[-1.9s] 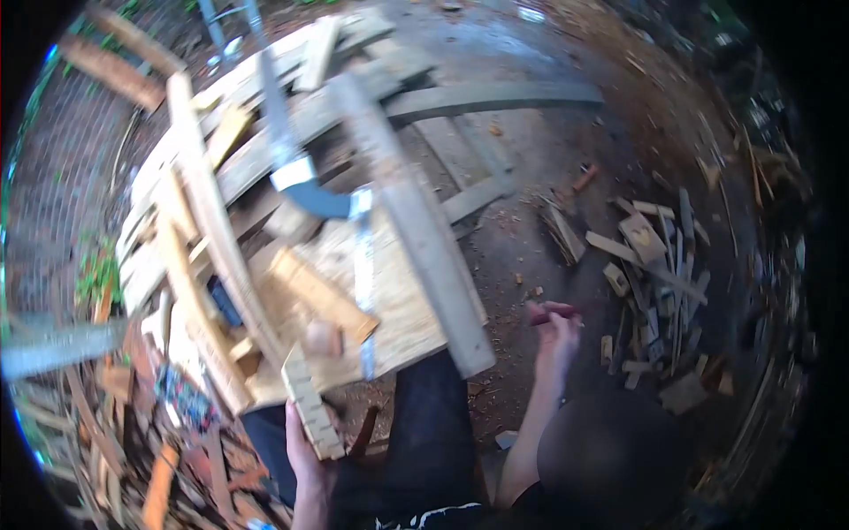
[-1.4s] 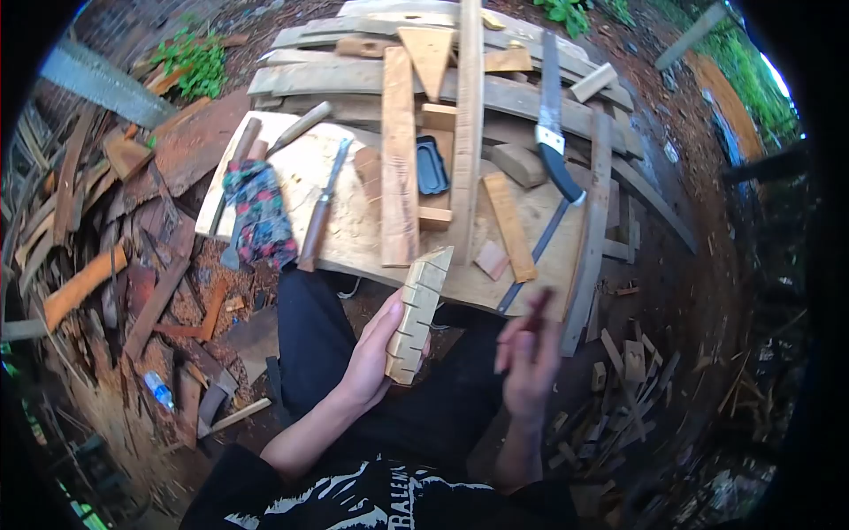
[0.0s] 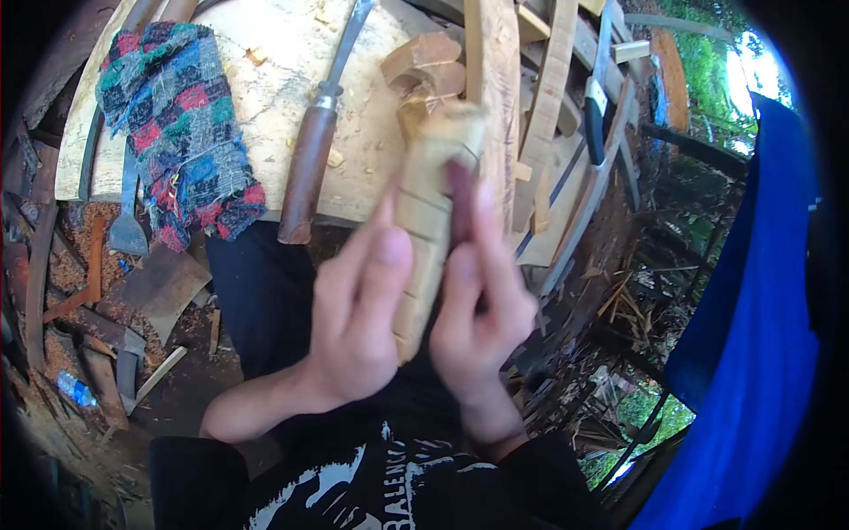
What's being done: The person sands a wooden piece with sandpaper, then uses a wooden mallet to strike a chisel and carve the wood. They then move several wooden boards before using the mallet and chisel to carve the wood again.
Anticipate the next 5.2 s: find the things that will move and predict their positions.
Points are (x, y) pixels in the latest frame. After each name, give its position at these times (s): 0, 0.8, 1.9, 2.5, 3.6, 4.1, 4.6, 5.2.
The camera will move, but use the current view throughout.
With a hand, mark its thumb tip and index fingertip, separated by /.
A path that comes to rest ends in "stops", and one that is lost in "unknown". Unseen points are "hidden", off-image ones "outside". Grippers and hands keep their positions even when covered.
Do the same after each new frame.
notched wooden piece: (426, 225) (448, 267) (433, 349) (443, 330) (408, 347) (374, 331) (386, 347) (417, 350)
dark red sandpaper: (459, 199) (427, 314) (491, 345) (473, 340) (459, 347) (454, 348) (457, 375) (470, 354)
left hand: (385, 229)/(406, 171) (416, 265)/(442, 223) (473, 389)/(457, 321) (461, 370)/(431, 312) (463, 403)/(438, 343) (433, 370)/(411, 334) (442, 376)/(418, 338) (458, 385)/(437, 351)
right hand: (463, 248)/(467, 186) (446, 341)/(453, 307) (484, 352)/(494, 332) (481, 340)/(487, 320) (480, 345)/(496, 324) (482, 350)/(501, 338) (479, 385)/(479, 366) (480, 357)/(496, 315)

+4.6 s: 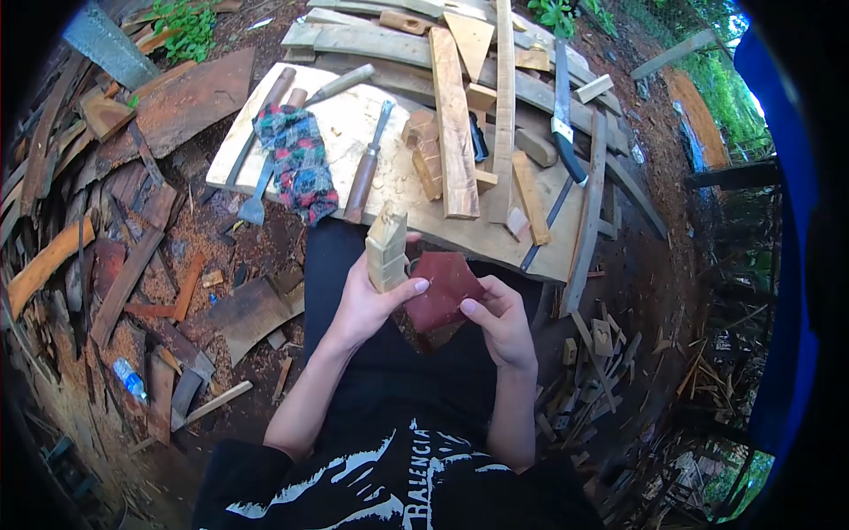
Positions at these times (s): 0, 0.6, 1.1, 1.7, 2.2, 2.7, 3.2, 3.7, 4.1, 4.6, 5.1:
notched wooden piece: (387, 252) (409, 262) (422, 270) (426, 272) (440, 289) (436, 246) (427, 278) (433, 282) (434, 290) (447, 290) (442, 286)
dark red sandpaper: (442, 290) (454, 281) (507, 262) (439, 284) (464, 266) (424, 289) (476, 247) (456, 275) (467, 294) (477, 293) (483, 293)
left hand: (427, 282)/(411, 256) (442, 298)/(429, 277) (409, 256)/(428, 258) (409, 248)/(433, 236) (425, 267)/(435, 245) (416, 252)/(434, 234) (413, 251)/(435, 245) (418, 264)/(434, 244) (417, 275)/(430, 246) (432, 271)/(445, 246) (432, 274)/(444, 245)
right hand: (462, 304)/(461, 288) (462, 282)/(475, 258) (518, 250)/(531, 242) (439, 288)/(442, 279) (476, 243)/(481, 249) (429, 268)/(441, 268) (476, 254)/(490, 238) (462, 276)/(462, 265) (467, 289)/(469, 280) (473, 291)/(477, 283) (480, 290)/(484, 282)

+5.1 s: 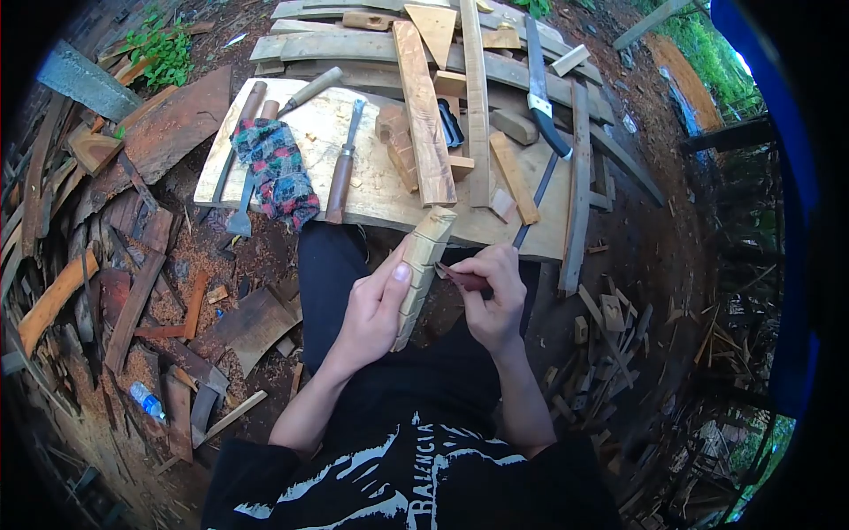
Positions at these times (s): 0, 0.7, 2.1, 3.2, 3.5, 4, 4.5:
dark red sandpaper: (463, 278) (468, 267) (448, 267) (451, 281) (446, 275) (451, 280) (456, 282)
left hand: (405, 265)/(418, 234) (400, 256)/(423, 247) (396, 255)/(415, 242) (402, 269)/(409, 243) (398, 267)/(405, 241) (416, 286)/(410, 258) (414, 272)/(416, 235)
right hand: (461, 276)/(461, 268) (460, 271)/(468, 260) (439, 264)/(453, 252) (452, 273)/(455, 269) (448, 273)/(450, 265) (450, 275)/(456, 268) (455, 275)/(459, 267)

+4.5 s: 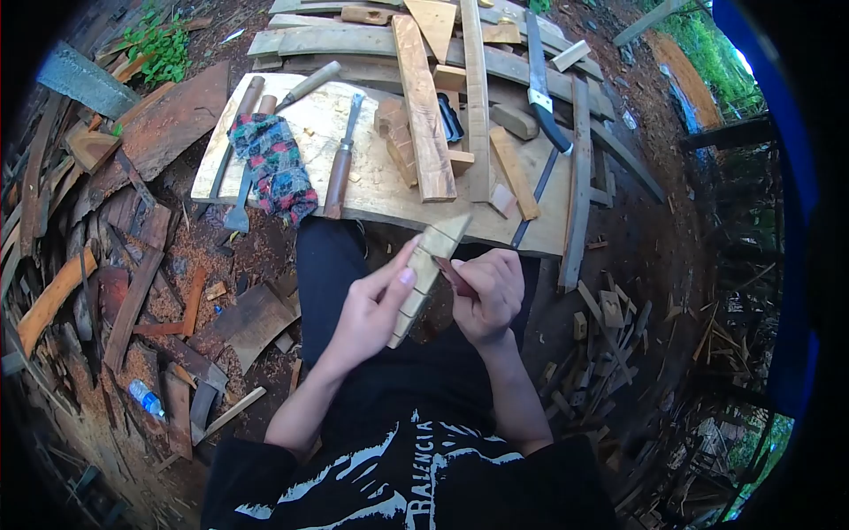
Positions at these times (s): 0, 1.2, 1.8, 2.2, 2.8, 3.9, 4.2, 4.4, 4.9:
notched wooden piece: (424, 276) (412, 236) (428, 260) (420, 253) (440, 268) (432, 263) (414, 244) (421, 255) (400, 230)
dark red sandpaper: (456, 278) (422, 287) (451, 237) (438, 256) (468, 221) (452, 252) (426, 303) (440, 274) (420, 297)
left hand: (414, 267)/(416, 230) (395, 237)/(399, 212) (414, 256)/(413, 223) (403, 245)/(410, 220) (422, 258)/(425, 227) (419, 261)/(415, 228) (400, 247)/(402, 220) (405, 253)/(406, 224) (386, 238)/(393, 214)
right hand: (455, 271)/(459, 263) (428, 262)/(440, 263) (461, 216)/(465, 222) (450, 230)/(456, 233) (478, 192)/(480, 200) (463, 227)/(469, 234) (435, 268)/(445, 274) (448, 247)/(455, 254) (424, 273)/(434, 276)

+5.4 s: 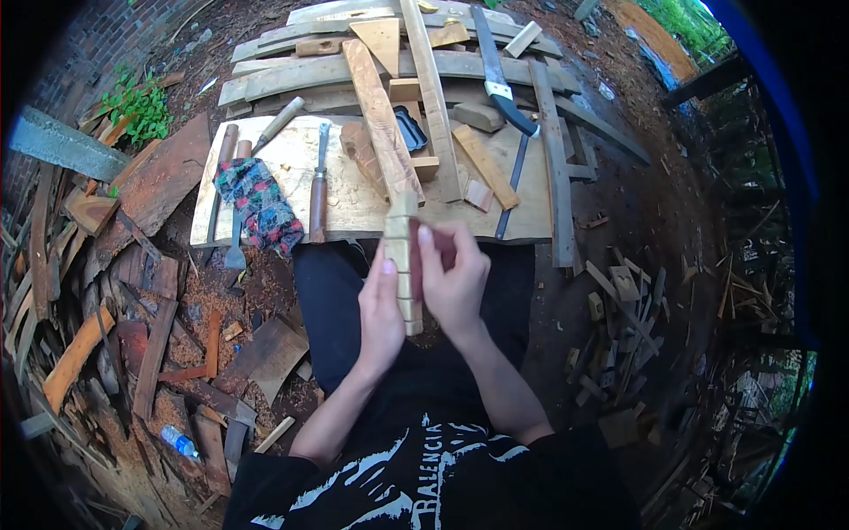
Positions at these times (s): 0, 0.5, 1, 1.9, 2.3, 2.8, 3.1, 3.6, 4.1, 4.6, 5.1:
notched wooden piece: (402, 262) (406, 266) (413, 262) (400, 250) (399, 247) (427, 279) (400, 248) (409, 263) (409, 260) (418, 271) (397, 262)
dark red sandpaper: (418, 258) (422, 250) (437, 222) (412, 284) (413, 281) (451, 235) (414, 282) (474, 231) (427, 231) (445, 221) (413, 269)
left hand: (385, 261)/(388, 235) (392, 260)/(396, 235) (388, 253)/(403, 231) (388, 257)/(390, 229) (387, 254)/(388, 226) (415, 277)/(413, 246) (389, 260)/(393, 234) (384, 257)/(417, 257) (395, 258)/(397, 230) (417, 281)/(403, 246) (396, 268)/(385, 237)
right hand: (423, 231)/(431, 238) (428, 225)/(435, 232) (449, 197)/(450, 203) (417, 264)/(427, 262) (418, 258)/(426, 260) (459, 212)/(465, 217) (418, 260)/(428, 263) (494, 206)/(488, 210) (431, 209)/(438, 211) (447, 202)/(452, 207) (413, 249)/(422, 247)

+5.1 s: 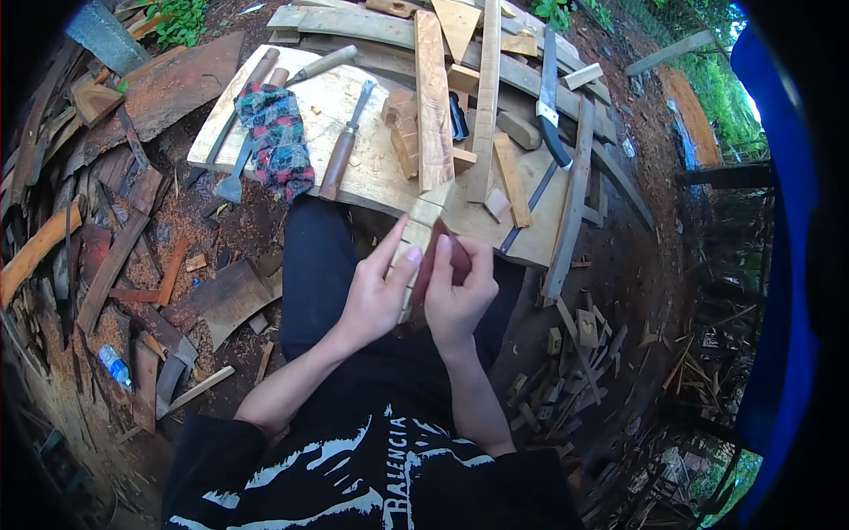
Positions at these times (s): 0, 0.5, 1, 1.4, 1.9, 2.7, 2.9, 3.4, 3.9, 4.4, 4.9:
notched wooden piece: (417, 246) (449, 272) (433, 255) (423, 245) (443, 267) (444, 283) (423, 247) (443, 291) (428, 257) (438, 265) (417, 239)
dark red sandpaper: (435, 260) (493, 229) (463, 250) (442, 277) (485, 226) (496, 227) (441, 274) (493, 230) (492, 255) (466, 252) (434, 286)
left hand: (416, 253)/(410, 217) (446, 284)/(437, 241) (428, 263)/(418, 217) (418, 249)/(413, 210) (436, 271)/(429, 231) (441, 296)/(427, 243) (427, 256)/(417, 215) (444, 300)/(432, 258) (419, 257)/(441, 256) (436, 266)/(426, 217) (417, 238)/(414, 201)
right hand: (442, 240)/(450, 240) (509, 206)/(506, 210) (476, 231)/(480, 233) (450, 255)/(459, 261) (500, 202)/(499, 210) (498, 212)/(500, 220) (454, 247)/(463, 252) (514, 206)/(510, 208) (512, 234)/(507, 237) (481, 226)/(483, 232) (440, 258)/(449, 264)

